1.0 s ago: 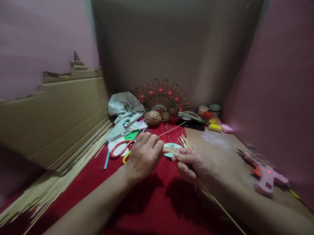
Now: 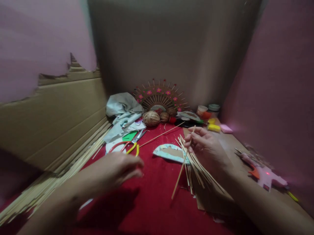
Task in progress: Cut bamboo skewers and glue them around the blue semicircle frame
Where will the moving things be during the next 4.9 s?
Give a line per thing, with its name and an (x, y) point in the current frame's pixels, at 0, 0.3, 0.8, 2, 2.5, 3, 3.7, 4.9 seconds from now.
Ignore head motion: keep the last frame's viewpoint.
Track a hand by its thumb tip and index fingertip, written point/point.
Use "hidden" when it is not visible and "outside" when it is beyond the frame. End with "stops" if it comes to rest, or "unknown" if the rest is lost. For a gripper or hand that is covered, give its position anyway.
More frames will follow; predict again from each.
scissors with red and yellow handles: (130, 146) (130, 146) (130, 146) (130, 146) (130, 146) (130, 146) (125, 153) (127, 140)
bamboo skewer: (184, 163) (186, 156) (185, 146) (184, 146) (181, 143) (181, 142) (198, 182) (205, 186)
bamboo skewer: (159, 136) (163, 134) (193, 120) (202, 118) (188, 120) (189, 118) (195, 158) (198, 166)
left hand: (144, 162)/(143, 166) (152, 138)/(153, 142) (177, 154)/(176, 157) (175, 161)/(175, 166) (174, 163)/(175, 168) (175, 164)/(177, 168) (153, 137)/(147, 140) (129, 146)/(132, 137)
right hand: (191, 132)/(191, 131) (192, 137)/(192, 135) (191, 135)/(191, 134) (187, 141)/(182, 138) (178, 145)/(177, 143) (181, 136)/(176, 129) (188, 130)/(186, 134) (187, 150)/(184, 155)

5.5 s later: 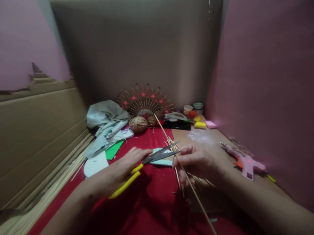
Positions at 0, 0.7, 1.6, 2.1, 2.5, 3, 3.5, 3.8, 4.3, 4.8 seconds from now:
scissors with red and yellow handles: (142, 164) (145, 171) (142, 166) (140, 164) (144, 167) (147, 172) (148, 171) (150, 172) (151, 172) (150, 175)
bamboo skewer: (195, 193) (196, 194) (197, 173) hidden hidden hidden hidden hidden hidden hidden
bamboo skewer: (183, 168) (179, 171) (173, 160) (170, 155) (172, 154) (173, 157) stops
left hand: (143, 171)/(153, 153) (152, 175)/(166, 156) unknown
right hand: (178, 160)/(173, 167) (178, 169)/(174, 177) (178, 144)/(177, 145) (168, 147)/(170, 153) (166, 153)/(167, 161) (168, 159)/(168, 164) (168, 158)/(169, 163) (175, 159)/(173, 165) (171, 155)/(170, 161) (178, 161)/(176, 168)

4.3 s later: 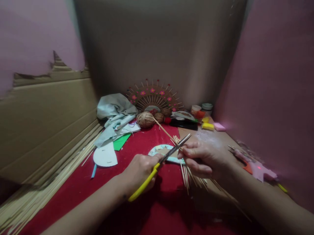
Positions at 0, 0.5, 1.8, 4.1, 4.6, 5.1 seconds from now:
scissors with red and yellow handles: (158, 165) (159, 168) (129, 149) (124, 151) stops
bamboo skewer: (184, 153) (185, 154) (191, 161) (187, 158) (187, 159) (187, 156)
small bunch of long bamboo skewers: hidden hidden hidden hidden (50, 172) (106, 150)
left hand: (151, 171)/(163, 161) (162, 170)/(174, 155) (135, 144)/(132, 136) unknown
right hand: (182, 151)/(180, 157) (189, 157)/(188, 164) (179, 151)/(176, 157) (190, 143)/(189, 143) (192, 142)/(189, 142) (192, 139)/(189, 139)

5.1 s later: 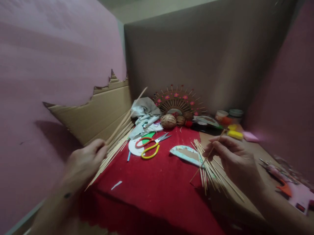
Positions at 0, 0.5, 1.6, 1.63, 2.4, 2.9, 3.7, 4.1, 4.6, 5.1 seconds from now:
bamboo skewer: (208, 157) (207, 156) (204, 150) (203, 151) (196, 147) (196, 145) (197, 145) (197, 145) (200, 171) (204, 172)
bamboo skewer: hidden hidden (223, 124) (222, 124) (204, 118) (203, 115) (205, 124) (208, 124) (207, 148) (210, 148)
small bunch of long bamboo skewers: (139, 142) (167, 135) (165, 145) stops
right hand: (213, 142)/(210, 142) (213, 141)/(211, 141) (209, 140)/(207, 136) (207, 140)/(206, 137) (192, 146)/(192, 145) (193, 147)/(192, 146) (196, 138)/(192, 141) (198, 137)/(194, 141) (205, 138)/(203, 142) (208, 139)/(205, 144)

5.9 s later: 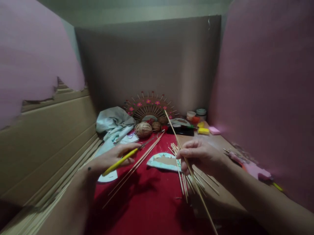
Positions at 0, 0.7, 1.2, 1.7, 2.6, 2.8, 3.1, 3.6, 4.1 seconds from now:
scissors with red and yellow handles: (130, 153) (149, 161) (152, 164) (147, 162) (141, 159) (145, 158) (152, 160) (156, 163) (160, 164)
bamboo skewer: (199, 193) (202, 193) (200, 192) (201, 193) (197, 169) hidden hidden hidden hidden
bamboo skewer: (187, 164) (186, 165) (184, 166) (184, 167) (172, 151) (174, 150) (178, 151) (181, 152) (182, 151)
left hand: (135, 159)/(142, 146) (151, 168)/(162, 153) (153, 172)/(166, 155) unknown
right hand: (180, 153)/(178, 159) (184, 164)/(181, 171) (183, 169)/(180, 175) (183, 166)/(182, 172) (178, 142)/(182, 146) (177, 141)/(181, 147) (170, 149)/(174, 156) (175, 152)/(175, 157) (176, 150)/(180, 156)

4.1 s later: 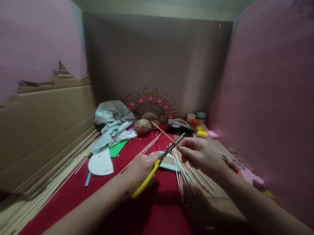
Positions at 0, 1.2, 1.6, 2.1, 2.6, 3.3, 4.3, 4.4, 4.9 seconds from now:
scissors with red and yellow handles: (158, 162) (161, 169) (159, 165) (160, 167) (129, 145) (116, 156) stops
bamboo skewer: (184, 151) (186, 156) (185, 151) (186, 154) (196, 153) (189, 177) (201, 187) (197, 189) (180, 163)
left hand: (151, 170)/(163, 162) (160, 172)/(172, 164) (154, 171)/(166, 164) (153, 174)/(166, 166) (132, 149)/(131, 148) (164, 157)/(164, 151) (105, 229)/outside (120, 191)/(120, 198) (132, 157)/(129, 164)
right hand: (178, 150)/(181, 156) (187, 158)/(183, 163) (179, 150)/(183, 157) (184, 155)/(183, 158) (188, 142)/(188, 143) (172, 162)/(169, 165) (179, 151)/(178, 151) (179, 151)/(179, 150) (187, 138)/(186, 137)

